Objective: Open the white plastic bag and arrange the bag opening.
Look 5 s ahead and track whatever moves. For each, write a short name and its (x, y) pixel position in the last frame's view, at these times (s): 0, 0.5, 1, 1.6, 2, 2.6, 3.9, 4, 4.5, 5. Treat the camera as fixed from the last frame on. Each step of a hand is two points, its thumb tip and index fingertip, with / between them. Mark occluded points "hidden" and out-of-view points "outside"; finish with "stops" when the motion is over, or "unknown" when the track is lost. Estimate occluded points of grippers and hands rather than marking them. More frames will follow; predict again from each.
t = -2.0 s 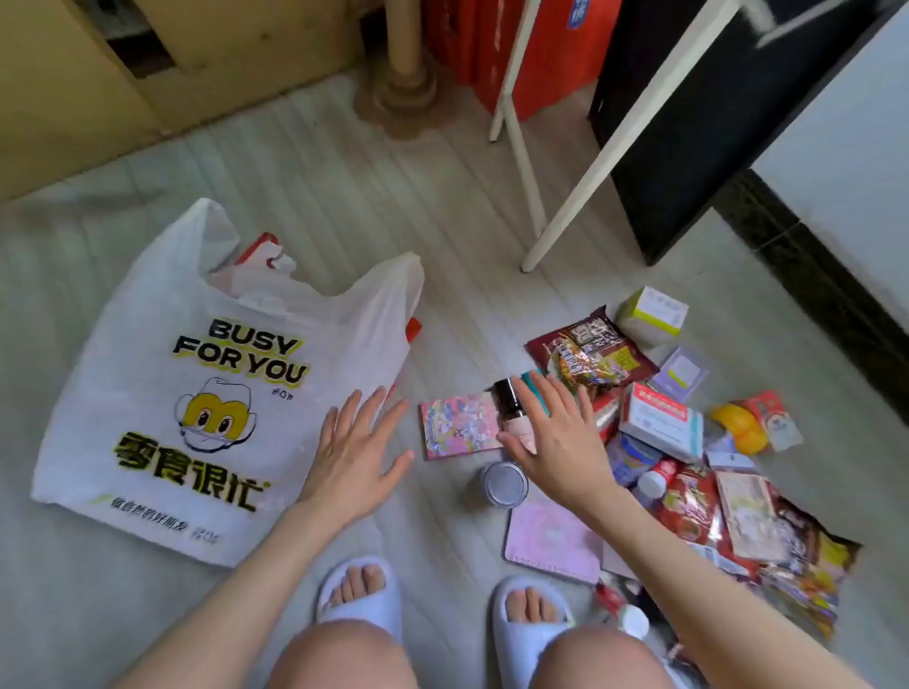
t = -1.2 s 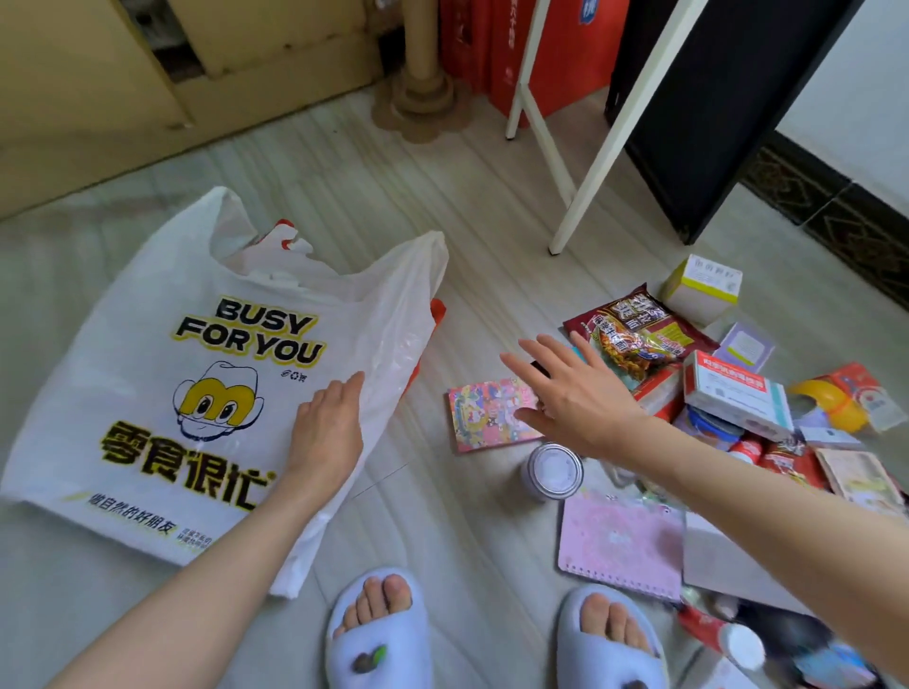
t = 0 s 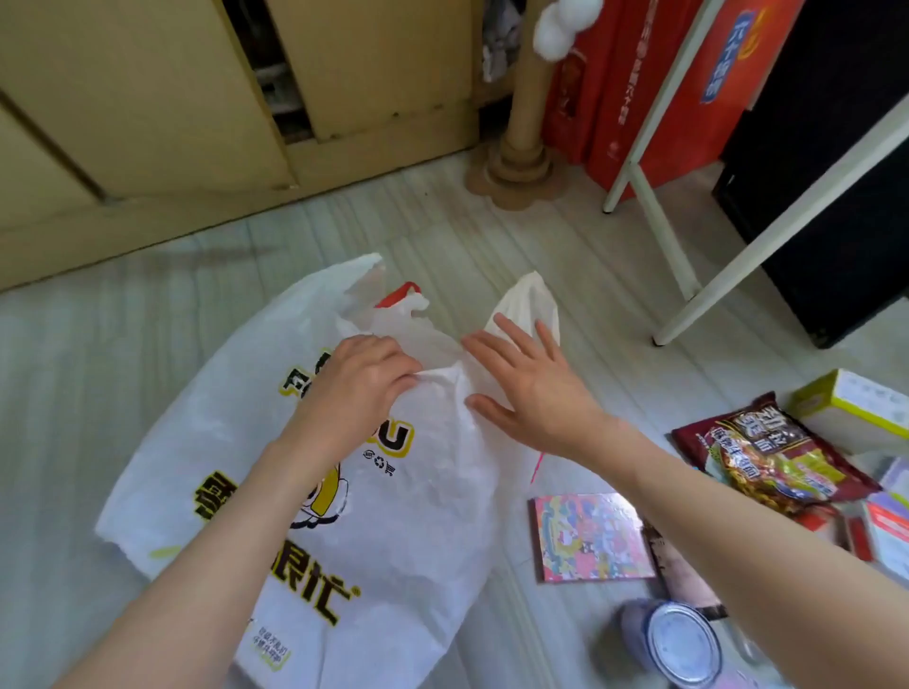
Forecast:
white plastic bag: (348, 476) (437, 518) outside outside outside outside outside outside outside outside
left hand: (415, 373)/(412, 371) (444, 287)/(429, 296) (604, 668)/(692, 680) (470, 645)/(557, 573) (654, 616)/(764, 673) unknown
right hand: (468, 397)/(469, 346) (612, 506)/(597, 409) (770, 564)/(744, 475) (899, 536)/outside unknown

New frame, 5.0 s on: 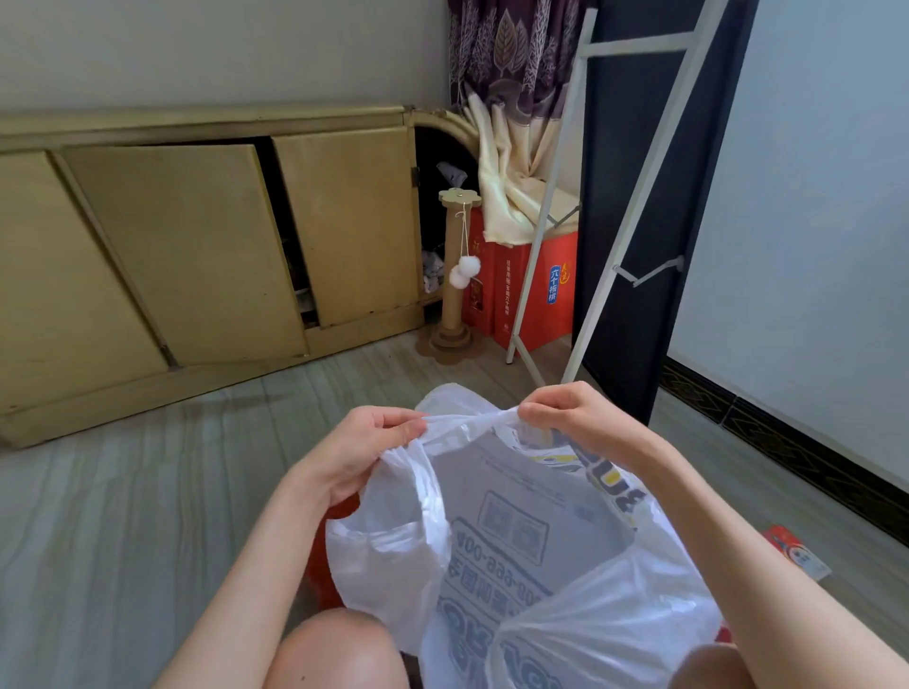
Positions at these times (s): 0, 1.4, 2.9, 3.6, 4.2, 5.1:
white plastic bag: (525, 554) (533, 520) (534, 524) (541, 526) (518, 527) (473, 522)
left hand: (429, 430)/(439, 428) (382, 382)/(396, 369) (436, 379)/(444, 379) (433, 402)/(413, 357) (386, 376)/(394, 380) (449, 383)/(451, 398)
right hand: (515, 407)/(516, 430) (496, 414)/(488, 372) (456, 427)/(447, 373) (516, 370)/(502, 375) (567, 364)/(551, 395) (514, 379)/(522, 340)

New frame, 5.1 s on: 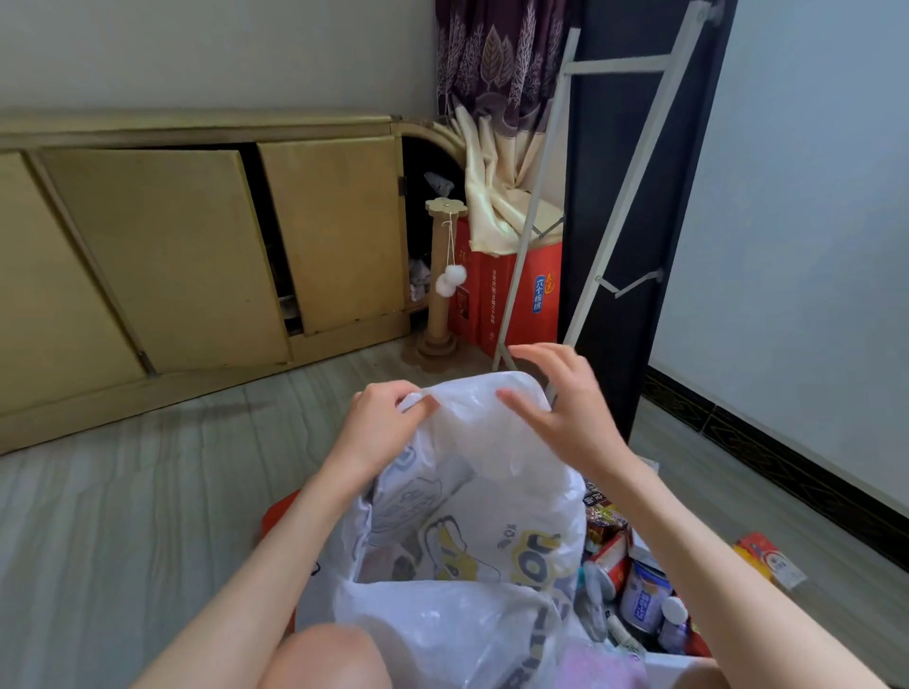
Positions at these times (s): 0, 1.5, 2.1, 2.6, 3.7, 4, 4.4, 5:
white plastic bag: (454, 533) (476, 495) (436, 532) (454, 541) (452, 546) (490, 535) (483, 512) (493, 516)
left hand: (432, 392)/(434, 407) (398, 410)/(395, 426) (422, 393)/(427, 420) (467, 447)/(411, 385) (392, 397)/(400, 404) (422, 370)/(436, 368) (446, 433)/(426, 387) (434, 403)/(421, 406)
right hand: (496, 388)/(505, 349) (572, 373)/(581, 412) (444, 415)/(465, 432) (493, 392)/(484, 402) (459, 425)/(438, 422) (503, 396)/(531, 421) (503, 397)/(530, 418) (518, 366)/(504, 395)

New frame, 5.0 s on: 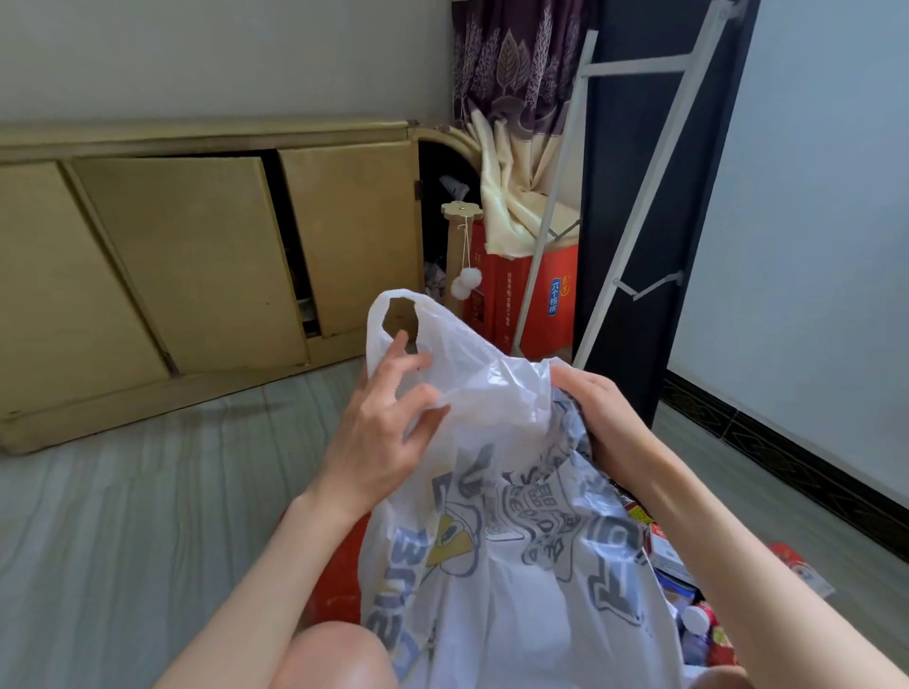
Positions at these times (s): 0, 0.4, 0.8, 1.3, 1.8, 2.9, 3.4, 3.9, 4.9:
white plastic bag: (511, 519) (522, 532) (486, 550) (493, 538) (475, 536) (398, 488) (394, 504) (395, 525) (401, 527)
left hand: (452, 405)/(439, 408) (404, 377)/(416, 392) (447, 398)/(429, 374) (371, 392)/(374, 385) (385, 382)/(405, 381) (416, 495)/(411, 465) (438, 526)/(429, 511) (414, 519)/(422, 504) (405, 480)/(414, 448)
right hand: (536, 369)/(522, 398) (559, 384)/(545, 391) (496, 409)/(503, 426) (566, 396)/(567, 427) (545, 371)/(582, 408) (477, 436)/(485, 436) (482, 442)/(495, 454) (472, 453)/(475, 435) (429, 540)/(427, 529)

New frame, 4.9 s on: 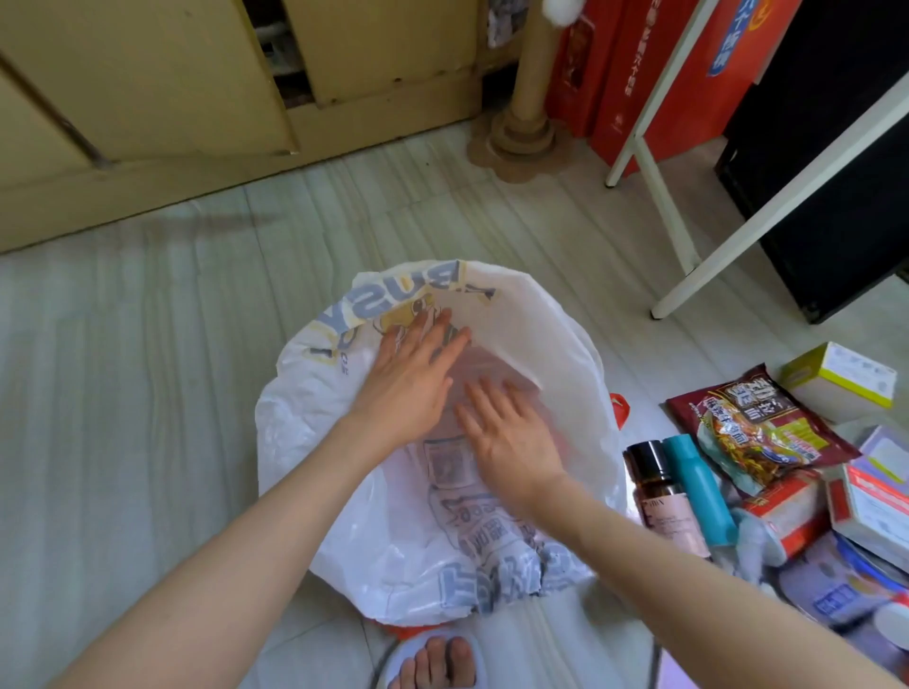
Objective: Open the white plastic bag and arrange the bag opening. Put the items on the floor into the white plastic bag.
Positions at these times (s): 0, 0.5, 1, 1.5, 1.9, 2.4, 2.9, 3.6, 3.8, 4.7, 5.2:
white plastic bag: (440, 440) (440, 413) (446, 433) (434, 427) stops
small purple can with silver lid: (657, 589) (657, 589) (657, 589) (657, 589) (656, 588) (552, 529) (445, 413) (434, 416) stops
pink spiral notebook: (672, 672) (672, 672) (672, 672) (672, 672) (715, 678) (724, 606) (504, 426) (514, 435) stops
flat pink cartoon box: (608, 503) (608, 503) (608, 503) (608, 503) (608, 503) (608, 503) (608, 503) (608, 503) (608, 503) (629, 552) (506, 525)
brown bottle with pink label: (666, 504) (666, 504) (666, 504) (666, 504) (666, 504) (666, 504) (666, 504) (666, 504) (666, 504) (710, 534) (635, 505)
left hand: (448, 371)/(465, 319) (441, 411)/(435, 351) (499, 491)/(494, 435) (654, 647)/(681, 553) (658, 625)/(693, 561) (581, 562)/(551, 474) (458, 437)/(438, 385) (596, 570)/(612, 524) (576, 573)/(599, 513) (631, 609)/(603, 516) (529, 496)/(526, 474)
right hand: (483, 462)/(479, 435) (480, 388)/(465, 335) (551, 557)/(536, 511) (776, 663)/(767, 611) (733, 634)/(728, 604) (746, 553)/(743, 568) (527, 444)/(519, 424) (724, 586)/(721, 534) (711, 544)/(709, 516) (683, 558)/(705, 515) (625, 532)/(628, 458)

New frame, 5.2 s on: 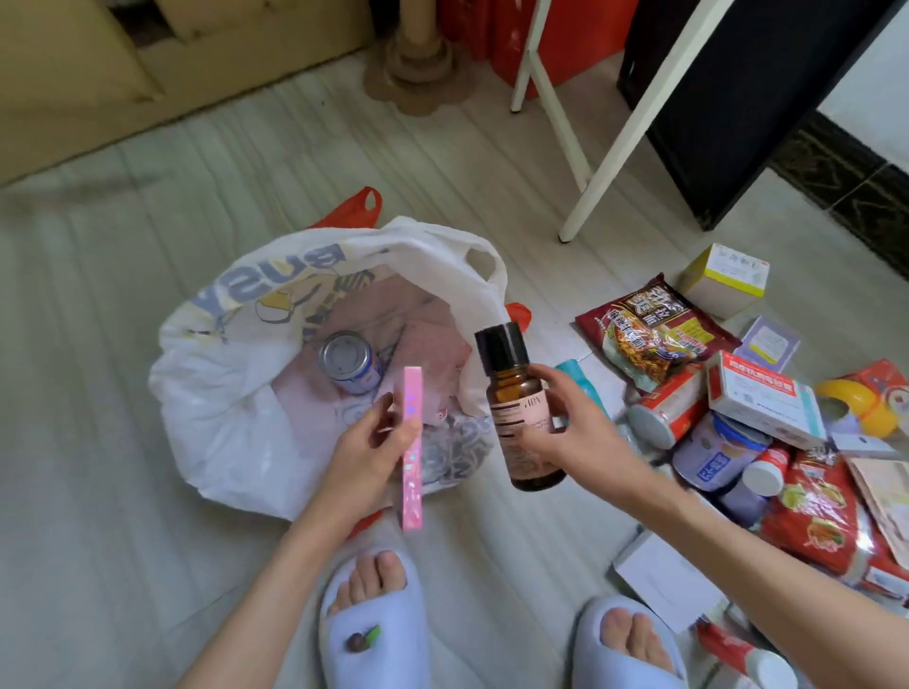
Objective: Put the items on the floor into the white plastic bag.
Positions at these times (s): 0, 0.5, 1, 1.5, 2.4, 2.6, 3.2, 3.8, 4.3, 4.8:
flat pink cartoon box: (412, 448) (391, 388) (417, 384) stops
brown bottle with pink label: (521, 409) (421, 370) (439, 358) stops
teal bottle: (582, 388) (582, 388) (582, 388) (582, 388) (535, 433) (414, 462) (347, 416) stops
small clear plastic tube: (637, 453) (637, 453) (637, 453) (637, 453) (606, 429) (528, 431) (383, 402) (392, 393) stops
flat white box: (669, 580) (669, 580) (669, 580) (669, 580) (669, 580) (669, 580) (669, 580) (669, 580) (688, 561) (707, 555)
left hand: (424, 416)/(422, 397) (394, 359)/(406, 369) (440, 431)/(443, 400) (544, 482)/(583, 437) (564, 452)/(541, 401) (426, 414)/(416, 429) (352, 422)/(327, 401) (525, 520)/(537, 478) (656, 448)/(647, 398) (685, 434)/(642, 390)
right hand: (515, 434)/(515, 368) (423, 384)/(426, 370) (467, 406)/(442, 392) (646, 484)/(652, 471) (620, 443)/(612, 447) (548, 439)/(538, 455) (394, 413)/(394, 396) (713, 522)/(707, 488) (700, 539)/(729, 524) (732, 533)/(739, 518)

